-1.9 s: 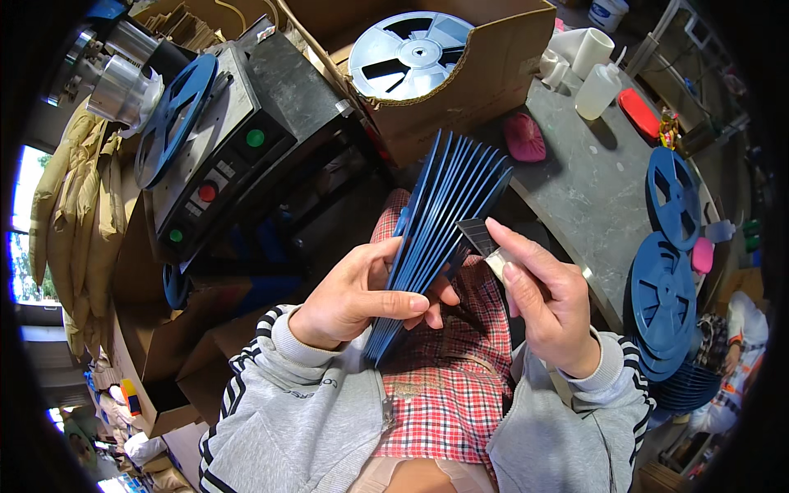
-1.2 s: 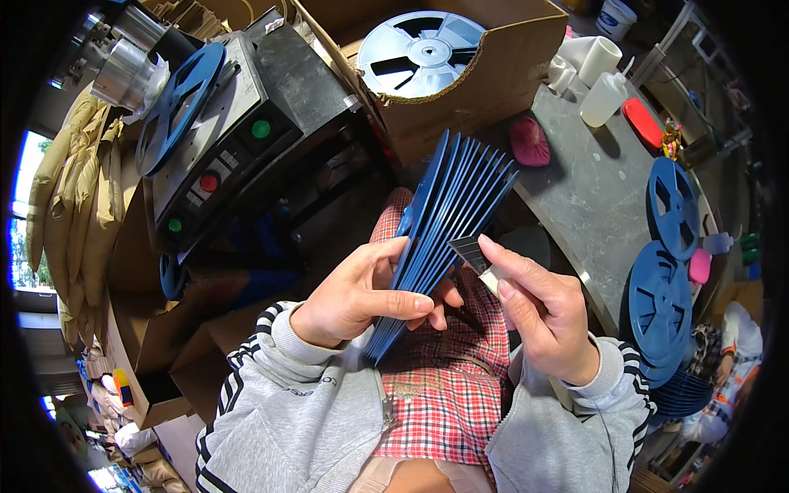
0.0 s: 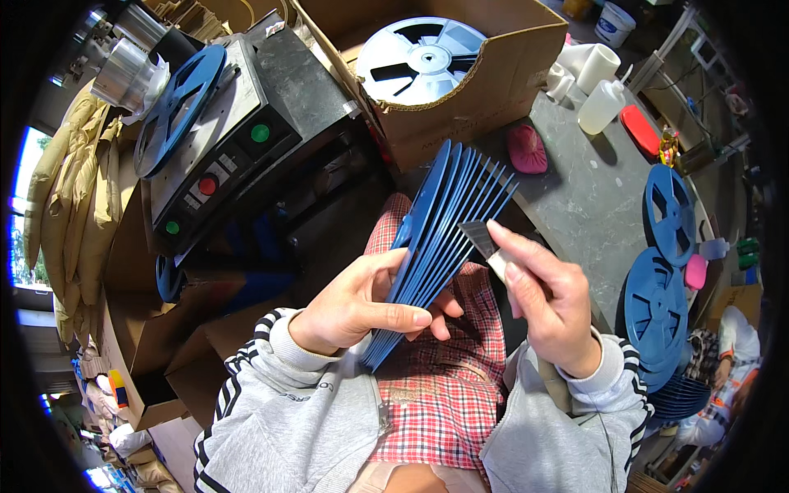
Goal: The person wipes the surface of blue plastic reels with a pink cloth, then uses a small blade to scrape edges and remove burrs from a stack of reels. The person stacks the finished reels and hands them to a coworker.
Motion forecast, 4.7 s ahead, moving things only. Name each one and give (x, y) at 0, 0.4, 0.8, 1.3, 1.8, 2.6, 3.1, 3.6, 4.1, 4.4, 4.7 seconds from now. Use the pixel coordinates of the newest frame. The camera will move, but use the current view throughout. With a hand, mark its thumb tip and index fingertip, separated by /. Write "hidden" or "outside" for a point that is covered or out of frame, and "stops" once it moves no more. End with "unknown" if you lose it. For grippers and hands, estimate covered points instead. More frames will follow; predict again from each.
small scraper blade with taped handle: (488, 250) (474, 274) (487, 253) (472, 265) (465, 279) (453, 286) (468, 245) (460, 258) (459, 255) (445, 283) (449, 258)
left hand: (430, 321)/(448, 268) (429, 321)/(447, 271) (431, 319)/(446, 269) (431, 321)/(448, 272) (431, 320)/(446, 266) (419, 299)/(431, 259) stops
right hand: (510, 277)/(492, 234) (501, 289)/(483, 245) (500, 286)/(485, 240) (496, 288)/(476, 245) (489, 301)/(467, 254) (488, 296)/(466, 255) (496, 265)/(473, 220) (486, 273)/(467, 227) (483, 276)/(462, 234) (483, 286)/(457, 241) (483, 271)/(455, 229)

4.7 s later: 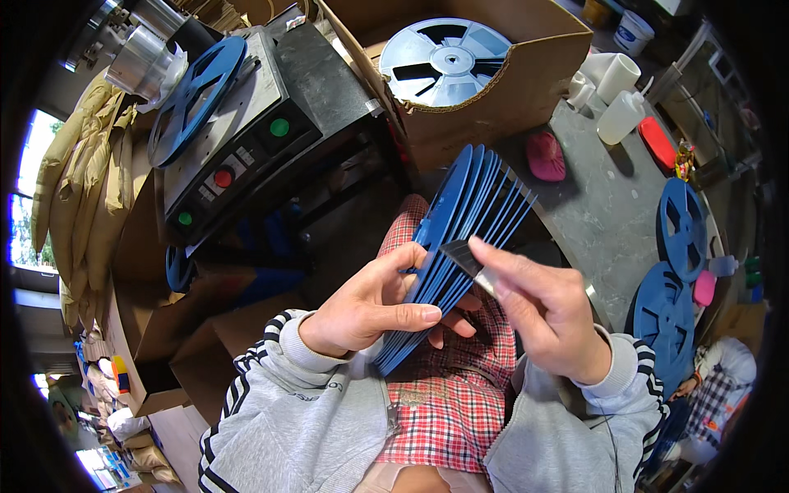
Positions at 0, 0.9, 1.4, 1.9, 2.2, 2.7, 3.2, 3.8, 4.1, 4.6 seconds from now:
stack of blue plastic reels: (452, 244) (450, 242) (446, 245) (446, 246) (447, 245) (456, 225) (444, 256) (457, 254) (456, 253) (460, 244)
small scraper blade with taped handle: (472, 266) (467, 259) (477, 239) (467, 250) (468, 245) (435, 324) (469, 245) (494, 242) (484, 250) (461, 288)
left hand: (441, 312)/(453, 262) (441, 307)/(451, 264) (437, 299)/(451, 254) (439, 297)/(453, 255) (437, 299)/(453, 255) (429, 307)/(443, 250) (435, 329)/(460, 265) (441, 332)/(468, 272) stops
right hand: (505, 281)/(480, 237) (499, 270)/(474, 225) (502, 260)/(477, 213) (490, 280)/(464, 232) (493, 275)/(464, 226) (447, 320)/(459, 308) (492, 254)/(491, 241) (513, 258)/(497, 220) (507, 263)/(489, 225) (487, 298)/(464, 261)

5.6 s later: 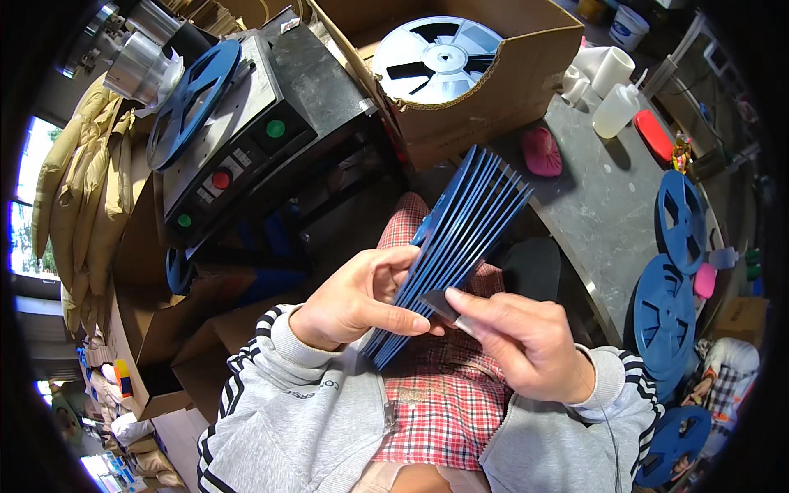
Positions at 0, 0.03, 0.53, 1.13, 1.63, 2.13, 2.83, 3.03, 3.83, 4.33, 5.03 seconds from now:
stack of blue plastic reels: (450, 246) (449, 245) (444, 245) (441, 245) (445, 238) (455, 240) (408, 255) (400, 246) (434, 230) (500, 260) (514, 252)
small scraper blade with taped handle: (450, 313) (458, 304) (465, 290) (471, 287) (468, 318) (406, 337) (486, 236) (463, 270) (543, 253) (600, 263) (454, 332)
left hand: (430, 332)/(452, 266) (430, 332)/(452, 266) (430, 327)/(449, 264) (429, 324)/(448, 262) (429, 324)/(451, 261) (401, 335)/(418, 262) (362, 365)/(388, 299) (357, 365)/(378, 300) (368, 362)/(394, 287) (379, 351)/(422, 315) (500, 285)/(510, 257)
right hand: (488, 312)/(464, 275) (486, 317)/(462, 280) (493, 306)/(471, 268) (496, 307)/(479, 265) (482, 328)/(485, 306) (415, 338)/(425, 324) (496, 226)/(483, 229) (467, 253)/(455, 252) (536, 228)/(502, 215) (583, 269)/(545, 257) (430, 348)/(434, 321)

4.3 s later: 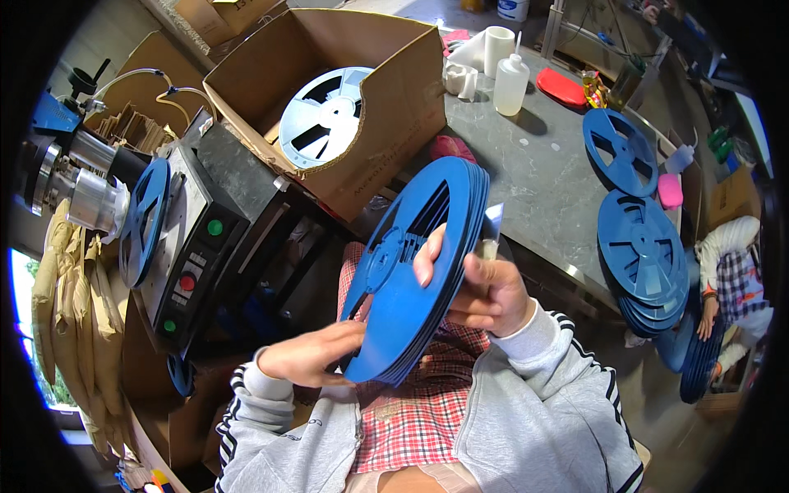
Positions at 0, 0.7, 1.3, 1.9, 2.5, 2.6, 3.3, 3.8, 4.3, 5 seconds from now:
stack of blue plastic reels: (413, 271) (425, 260) (390, 276) (376, 282) (401, 270) (404, 269) (420, 267) (390, 256) (395, 291) (409, 290)
small scraper blade with taped handle: (491, 237) (406, 347) (438, 284) (456, 244) (478, 244) (487, 243) (426, 319) (477, 242) (440, 246) (457, 243)
left hand: (353, 384)/(377, 341) (407, 292)/(420, 265) (366, 354)/(373, 302) (336, 381)/(347, 326) (354, 395)/(367, 358) (354, 392)/(370, 357) (391, 251)/(437, 265) (369, 318)/(386, 286) (359, 380)/(376, 331) (366, 370)/(384, 325)
right hand: (473, 249)/(435, 254) (387, 367)/(387, 343) (446, 246)/(411, 205) (440, 254)/(429, 229) (493, 199)/(423, 202) (492, 219)/(426, 215) (394, 351)/(383, 318) (459, 260)/(440, 219) (425, 273)/(420, 259) (438, 270)/(429, 258)

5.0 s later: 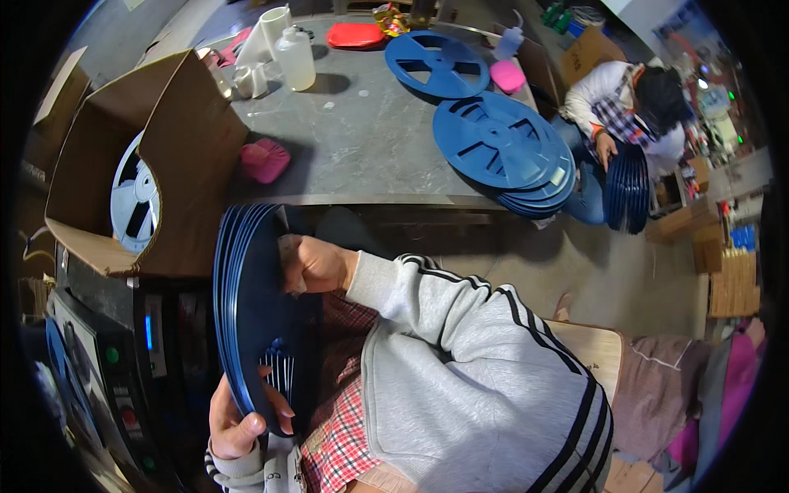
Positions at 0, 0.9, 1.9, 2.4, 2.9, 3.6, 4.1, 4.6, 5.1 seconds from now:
stack of blue plastic reels: (261, 320) (262, 308) (259, 309) (256, 303) (226, 321) stops
small scraper blade with taped handle: (286, 246) (300, 230) (293, 230) (291, 217) (299, 256) (262, 312) (261, 313) (258, 322) (254, 313)
left hand: (263, 418)/(261, 364) (257, 380)/(273, 345) (267, 377)/(275, 336) (257, 373)/(256, 329) (252, 371)/(247, 317) (249, 365)/(243, 308) stops
right hand: (284, 282)/(267, 277) (300, 272)/(249, 223) (301, 266)/(266, 247) (305, 254)/(265, 241) (284, 236)/(278, 258) (278, 314)/(244, 295) (280, 317)/(244, 297) (278, 318)/(240, 302) (275, 313)/(240, 297)

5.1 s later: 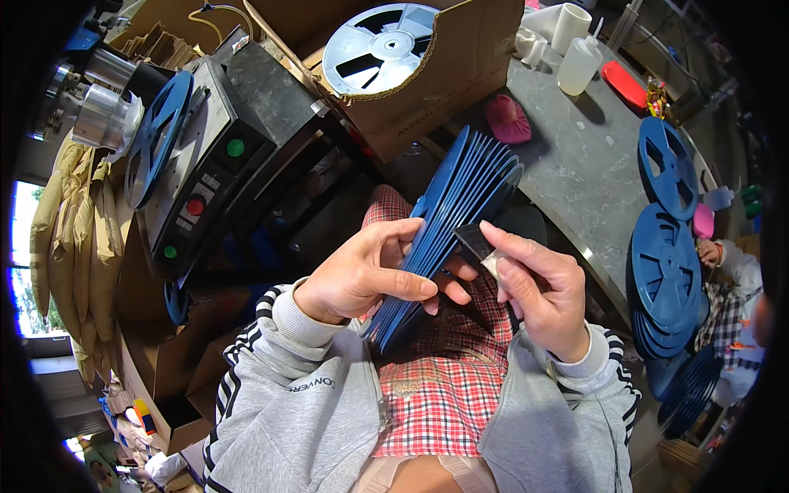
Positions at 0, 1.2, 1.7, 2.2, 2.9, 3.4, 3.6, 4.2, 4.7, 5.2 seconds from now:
stack of blue plastic reels: (441, 230) (441, 228) (442, 226) (450, 226) (464, 250) (465, 254) (462, 252) (467, 251) (471, 247) (473, 243)
small scraper blade with taped handle: (483, 251) (476, 251) (481, 238) (496, 242) (501, 229) (495, 234) (499, 234) (501, 230) (506, 241) (503, 242)
left hand: (438, 291)/(461, 232) (437, 286)/(465, 232) (439, 289)/(462, 235) (436, 288)/(461, 235) (407, 289)/(417, 239) (395, 320)/(421, 245) (398, 292)/(418, 239) (411, 263)/(428, 235) (417, 232)/(437, 224) (420, 228)/(439, 221)
right hand: (501, 267)/(485, 228) (492, 264)/(475, 225) (499, 253)/(483, 214) (507, 256)/(494, 245) (499, 225)/(492, 222) (494, 232)/(489, 229) (500, 230)/(494, 230) (512, 236)/(495, 243) (516, 245)/(502, 254) (513, 246)/(498, 253)

